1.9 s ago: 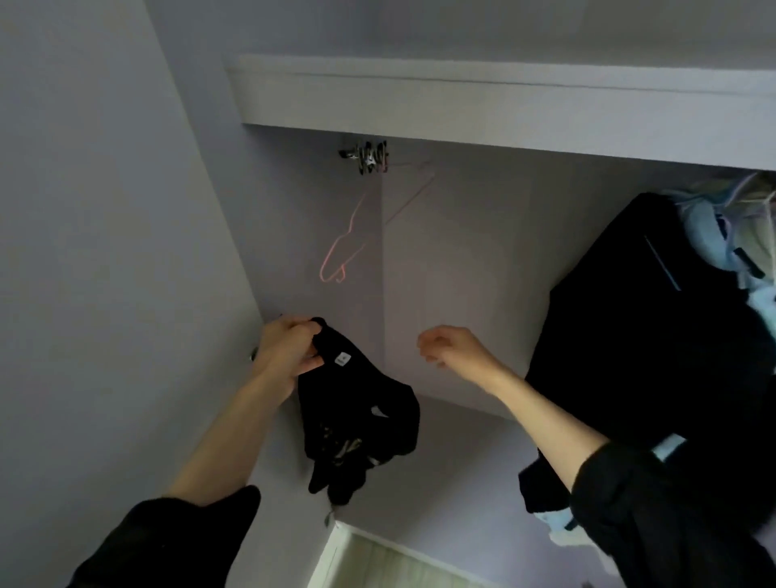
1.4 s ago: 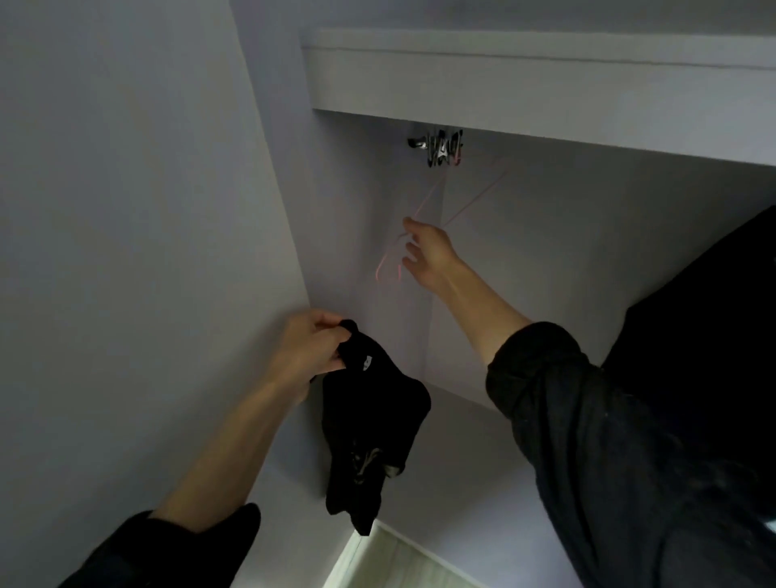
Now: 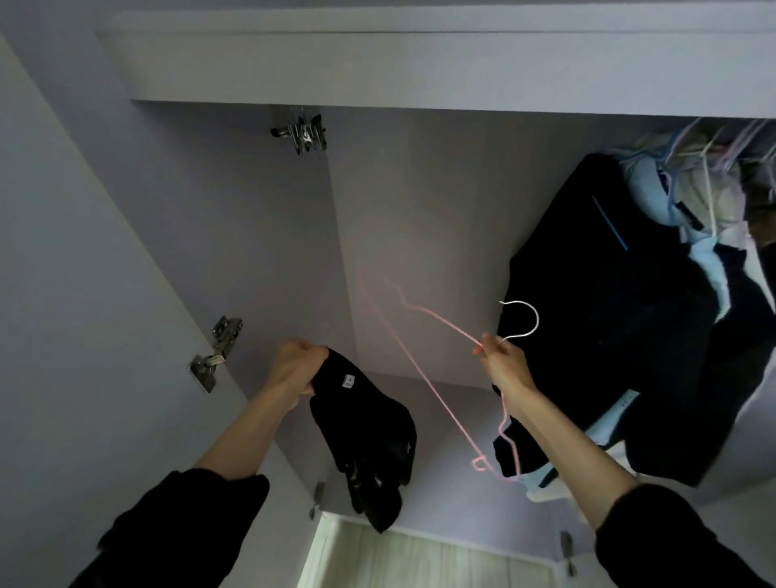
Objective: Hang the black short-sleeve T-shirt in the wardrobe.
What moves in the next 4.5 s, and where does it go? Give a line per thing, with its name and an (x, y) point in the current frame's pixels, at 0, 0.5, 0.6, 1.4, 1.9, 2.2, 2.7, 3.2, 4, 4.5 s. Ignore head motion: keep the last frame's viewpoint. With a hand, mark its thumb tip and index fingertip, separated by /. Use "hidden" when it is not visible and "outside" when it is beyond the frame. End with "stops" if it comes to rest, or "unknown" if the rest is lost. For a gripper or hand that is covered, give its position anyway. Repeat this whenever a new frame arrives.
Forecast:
black short-sleeve T-shirt: (366, 434) (344, 405) (347, 402) (401, 376) (391, 376) (413, 368) (417, 373) (414, 374) (446, 384) (458, 393)
pink wire hanger: (455, 370) (463, 366) (457, 360) (455, 302) (383, 275) (391, 253) (397, 276) (393, 276) (464, 298) (503, 280)
left hand: (322, 353)/(324, 356) (347, 327)/(344, 332) (360, 325)/(359, 329) (411, 286)/(417, 282) (322, 270)/(328, 262) (327, 261)/(333, 250) (346, 283)/(356, 279) (342, 282)/(352, 288) (383, 289)/(392, 286) (345, 292)/(354, 288)
right hand: (484, 337)/(473, 354) (478, 333)/(481, 358) (464, 327)/(463, 350) (449, 333)/(455, 339) (510, 367)/(515, 364) (525, 341)/(527, 333) (513, 315)/(524, 316) (516, 302)/(526, 301) (471, 299)/(480, 316) (511, 280)/(514, 300)

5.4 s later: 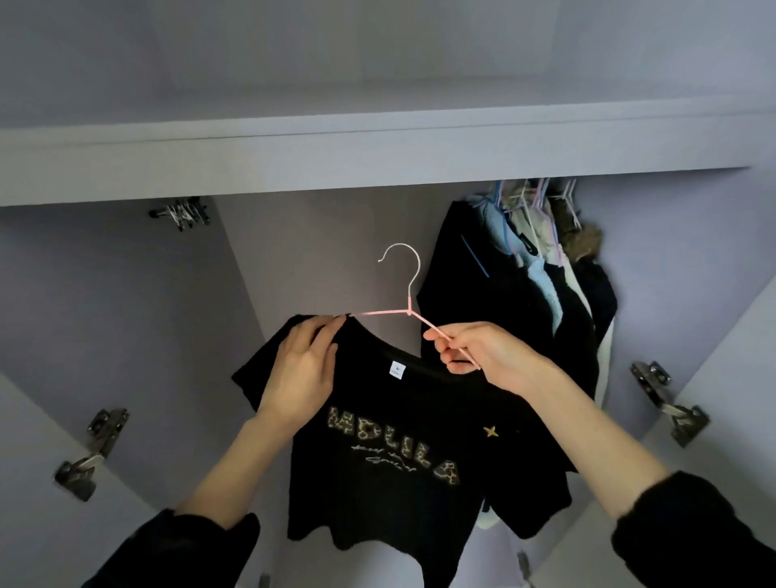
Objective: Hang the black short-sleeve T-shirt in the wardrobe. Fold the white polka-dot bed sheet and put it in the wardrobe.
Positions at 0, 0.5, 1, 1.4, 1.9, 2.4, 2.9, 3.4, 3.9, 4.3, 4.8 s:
black short-sleeve T-shirt: (394, 443) (442, 338) (468, 305) (474, 305) (487, 307) (487, 307) hidden hidden hidden hidden hidden
pink wire hanger: (410, 314) (450, 243) (474, 222) (500, 219) (504, 211) (504, 211) hidden hidden hidden hidden hidden
left hand: (329, 348)/(339, 317) (323, 235)/(356, 163) (322, 238)/(356, 161) (320, 238)/(356, 162) (332, 270)/(358, 191) (296, 388)/(290, 334) unknown
right hand: (448, 346)/(423, 340) (452, 275)/(440, 257) (468, 225)/(460, 212) (501, 234)/(493, 226) (495, 286)/(496, 251) (388, 359)/(385, 325) outside unknown

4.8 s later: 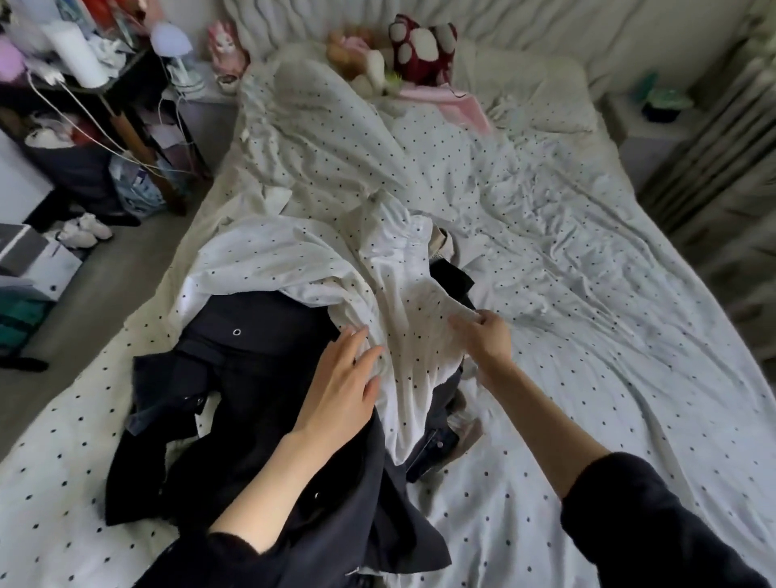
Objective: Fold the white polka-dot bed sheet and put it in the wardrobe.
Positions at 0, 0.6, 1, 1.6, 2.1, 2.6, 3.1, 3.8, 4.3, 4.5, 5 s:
white polka-dot cloth: (382, 291) (434, 314) (602, 399) (605, 451) (578, 481) (659, 373) (604, 386) (620, 485) (618, 545) (624, 550) (628, 509)
left hand: (376, 374)/(378, 342) (557, 428)/(567, 404) outside outside (696, 424)/(672, 400) outside outside outside (691, 428)/(684, 427) (736, 486)/(712, 458) (744, 455)/(720, 431)
right hand: (456, 320)/(458, 327) (707, 364)/(715, 363) outside outside (771, 473)/(753, 452) outside outside outside outside (768, 446)/(761, 440) outside

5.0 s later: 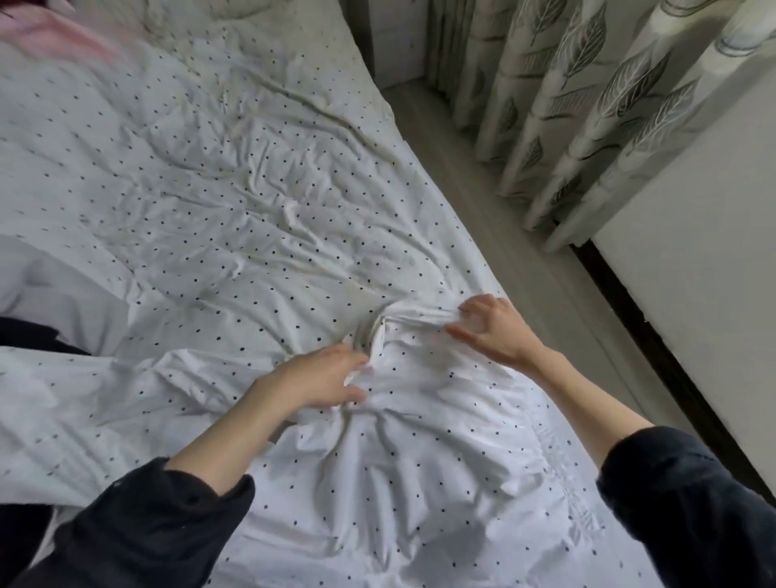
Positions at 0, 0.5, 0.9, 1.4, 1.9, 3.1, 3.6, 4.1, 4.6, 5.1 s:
white polka-dot cloth: (358, 455) (345, 436) (344, 407) (320, 427) (285, 419) (238, 379) (270, 426) (229, 477) (148, 573) outside
left hand: (363, 388)/(363, 359) (322, 348)/(314, 348) (295, 309)/(292, 284) (208, 363)/(194, 313) (111, 420)/(111, 396) outside (23, 509)/(48, 488) outside outside outside
right hand: (447, 320)/(458, 317) (437, 296)/(438, 303) (409, 275)/(418, 251) (336, 349)/(341, 317) (196, 355)/(183, 325) (135, 405)/(146, 385) outside/(141, 537) outside outside outside

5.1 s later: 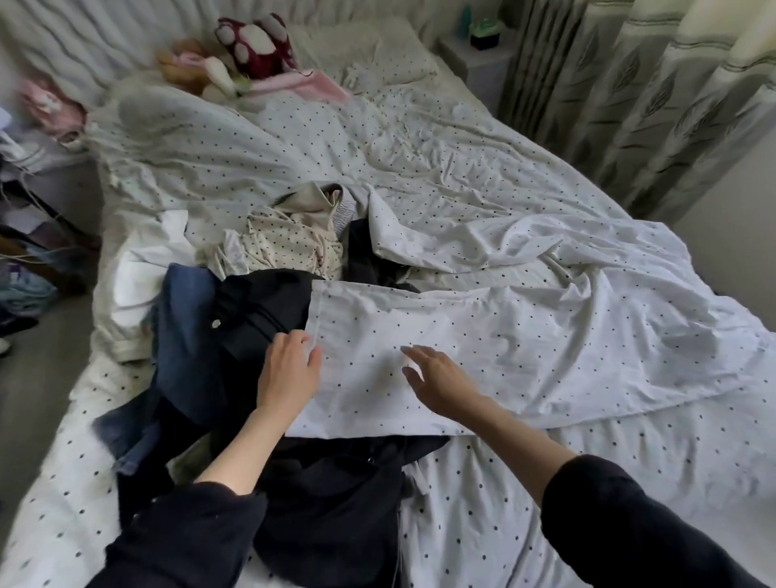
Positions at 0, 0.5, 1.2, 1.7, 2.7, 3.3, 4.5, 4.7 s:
white polka-dot cloth: (527, 327) (488, 318) (515, 303) (512, 291) (504, 304) (499, 323) (495, 332) (498, 326)
left hand: (319, 343)/(307, 336) (273, 335)/(272, 340) (369, 259)/(359, 238) (386, 210)/(384, 206) (327, 256)/(349, 258) (353, 255)/(332, 260) (339, 214)/(331, 223) (300, 184)/(295, 191)
right hand: (404, 364)/(401, 342) (350, 373)/(347, 335) (432, 269)/(430, 252) (413, 244)/(418, 228) (435, 276)/(420, 280) (403, 286)/(402, 271) (384, 295)/(379, 291) (387, 284)/(380, 282)

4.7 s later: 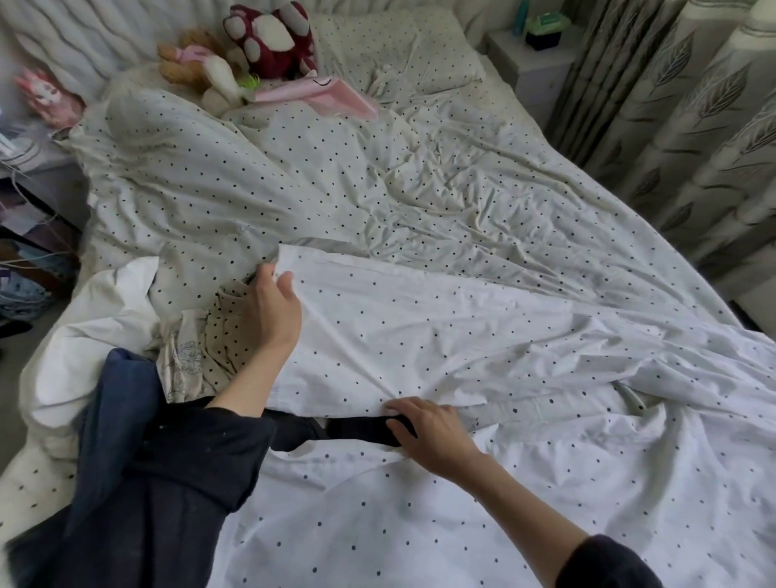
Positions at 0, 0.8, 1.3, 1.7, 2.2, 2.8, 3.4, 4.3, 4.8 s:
white polka-dot cloth: (533, 430) (499, 415) (499, 415) (520, 428) (551, 392) (550, 364) (574, 358) (696, 413) (696, 413)
left hand: (282, 268)/(276, 273) (458, 477)/(459, 437) outside/(751, 587) outside (632, 409)/(624, 398) (562, 282)/(553, 282) (659, 335)/(662, 326) (731, 491)/outside outside
right hand: (390, 415)/(382, 401) (578, 558)/(566, 505) outside outside outside (752, 321)/(750, 328) (767, 382)/(761, 360) outside outside

